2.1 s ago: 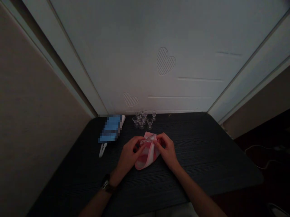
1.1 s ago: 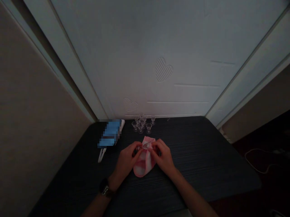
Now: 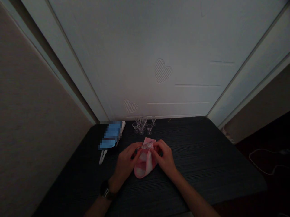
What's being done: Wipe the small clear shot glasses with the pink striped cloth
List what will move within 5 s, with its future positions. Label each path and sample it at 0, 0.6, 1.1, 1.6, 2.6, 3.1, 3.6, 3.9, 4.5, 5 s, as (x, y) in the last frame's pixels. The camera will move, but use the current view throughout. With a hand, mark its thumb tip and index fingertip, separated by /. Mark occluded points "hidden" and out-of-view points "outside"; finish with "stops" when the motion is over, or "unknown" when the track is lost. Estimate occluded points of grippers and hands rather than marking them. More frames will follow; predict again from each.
left hand: (141, 151)/(143, 146) (141, 150)/(141, 145) (141, 150)/(140, 143) (143, 153)/(144, 145) (144, 152)/(143, 145) (145, 154)/(144, 153) (145, 152)/(146, 146) (145, 152)/(144, 144) (145, 154)/(145, 150) (143, 151)/(143, 142)
right hand: (152, 149)/(151, 150) (152, 150)/(151, 149) (151, 149)/(151, 149) (154, 146)/(154, 146) stops

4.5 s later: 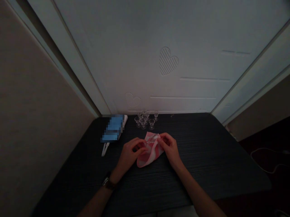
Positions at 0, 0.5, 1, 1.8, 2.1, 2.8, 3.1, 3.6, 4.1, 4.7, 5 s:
left hand: (147, 148)/(147, 144) (145, 145)/(146, 136) (146, 145)/(146, 139) (145, 146)/(147, 140) (146, 144)/(146, 136) (145, 144)/(145, 138) (144, 144)/(145, 139) (146, 146)/(146, 140) (146, 145)/(146, 144) (146, 146)/(146, 141) (146, 145)/(146, 147)

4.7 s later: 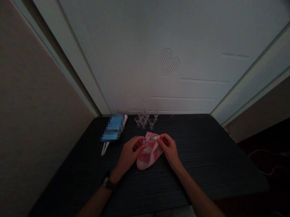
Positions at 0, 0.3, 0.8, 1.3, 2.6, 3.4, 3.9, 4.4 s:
left hand: (147, 145)/(146, 141) (147, 145)/(146, 147) (148, 148)/(148, 141) (148, 147)/(147, 146) (147, 147)/(147, 137) (144, 143)/(147, 136) (146, 144)/(147, 135) (145, 143)/(145, 134)

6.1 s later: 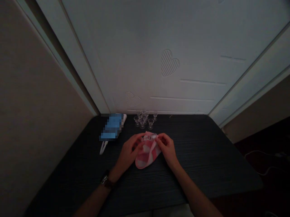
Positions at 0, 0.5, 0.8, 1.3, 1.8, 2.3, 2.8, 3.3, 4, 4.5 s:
left hand: (144, 142)/(146, 135) (146, 145)/(146, 141) (145, 145)/(146, 140) (145, 144)/(145, 138) (146, 147)/(144, 150) (145, 146)/(147, 140) (145, 145)/(146, 139) (145, 145)/(145, 138) (145, 144)/(145, 141) (148, 150)/(148, 139)

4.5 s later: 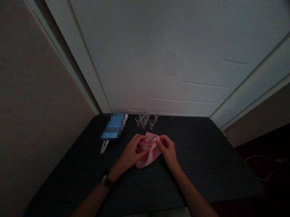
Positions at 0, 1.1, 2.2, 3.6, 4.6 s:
left hand: (148, 151)/(149, 140) (146, 146)/(147, 140) (146, 146)/(146, 143) (145, 147)/(147, 140) (145, 145)/(146, 139)

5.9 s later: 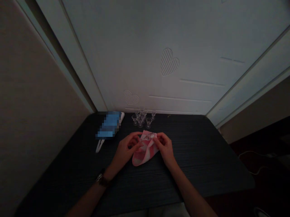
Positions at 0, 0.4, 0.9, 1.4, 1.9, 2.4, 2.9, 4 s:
left hand: (142, 144)/(142, 134) (142, 143)/(143, 136) (143, 143)/(142, 143) (143, 145)/(143, 135) (142, 143)/(142, 142) (142, 144)/(143, 134) (143, 144)/(143, 141) (143, 145)/(143, 140)

